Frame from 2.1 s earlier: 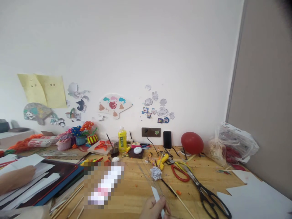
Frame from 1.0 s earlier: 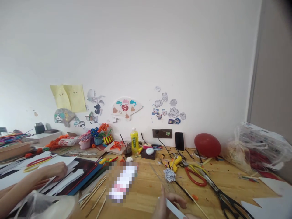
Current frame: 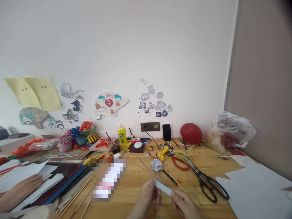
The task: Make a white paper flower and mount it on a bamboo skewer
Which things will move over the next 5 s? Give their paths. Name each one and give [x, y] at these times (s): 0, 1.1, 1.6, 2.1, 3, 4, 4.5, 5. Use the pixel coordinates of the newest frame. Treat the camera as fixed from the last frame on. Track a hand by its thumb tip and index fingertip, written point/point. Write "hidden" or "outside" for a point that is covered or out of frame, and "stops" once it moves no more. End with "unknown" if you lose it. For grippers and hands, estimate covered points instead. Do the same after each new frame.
folded white paper strip: [163, 187] [158, 183] [156, 181] [142, 172] [146, 174] [147, 175] [175, 188] [238, 203]
white paper sheet: [255, 196] [255, 196] [255, 196] [255, 196] [255, 196] hidden hidden [281, 214]
left hand: [157, 180]/[161, 197] [158, 178]/[162, 182] [159, 177]/[160, 182] [143, 173]/[144, 178] [146, 175]/[146, 180] [147, 177]/[148, 182] [181, 187]/[180, 195] outside/[234, 193]
right hand: [172, 191]/[174, 207] [167, 191]/[168, 207] unknown

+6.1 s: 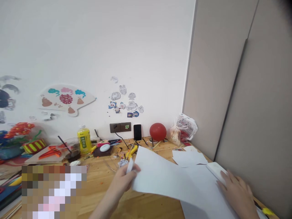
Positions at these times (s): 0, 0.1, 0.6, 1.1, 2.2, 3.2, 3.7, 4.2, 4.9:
folded white paper strip: [130, 166] [122, 172] [104, 183] [122, 194] [125, 192] [125, 195] [126, 194] [126, 194] [129, 194]
white paper sheet: [170, 181] [157, 184] [143, 191] stops
left hand: [135, 174]/[138, 172] [126, 180]/[129, 177] [107, 191]/[113, 176] [114, 199]/[123, 192] [127, 185]/[126, 194] [128, 188]/[125, 195] [128, 189]/[126, 195] [128, 188]/[126, 197] [128, 195]/[128, 206]
right hand: [219, 180]/[221, 172] [210, 182]/[210, 172] [207, 185]/[205, 175] [139, 204]/[136, 185] [126, 182]/[128, 188] [127, 183]/[125, 183] [128, 184]/[124, 183] [125, 186]/[128, 190] [126, 184]/[131, 191]

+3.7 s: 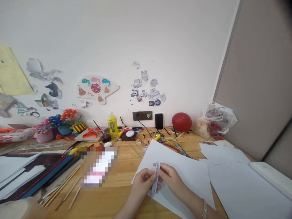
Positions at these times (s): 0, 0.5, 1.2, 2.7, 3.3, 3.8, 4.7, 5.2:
folded white paper strip: [156, 178] [156, 178] [158, 178] [195, 148] [199, 153] stops
white paper sheet: [174, 180] [174, 180] [174, 180] [168, 172] [146, 157] [147, 161] [158, 197] [158, 218]
left hand: [158, 173]/[155, 178] [159, 173]/[156, 180] [158, 178]/[158, 189] [136, 162]/[136, 166] [127, 155]/[128, 152] [133, 159]/[134, 155] outside/[162, 211] unknown
right hand: [157, 169]/[153, 167] [155, 170]/[156, 174] [156, 168]/[160, 175] [196, 147]/[194, 146] [170, 152]/[168, 155] [182, 149]/[166, 147] [173, 206]/[172, 210] [163, 218]/outside

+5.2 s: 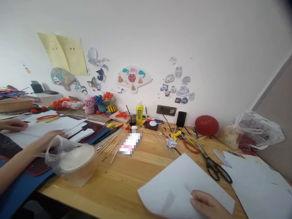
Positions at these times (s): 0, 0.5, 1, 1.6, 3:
right hand: [187, 194]/[193, 206] [186, 186]/[189, 194] [183, 177]/[184, 184] [182, 174]/[183, 179] [182, 174]/[182, 178]

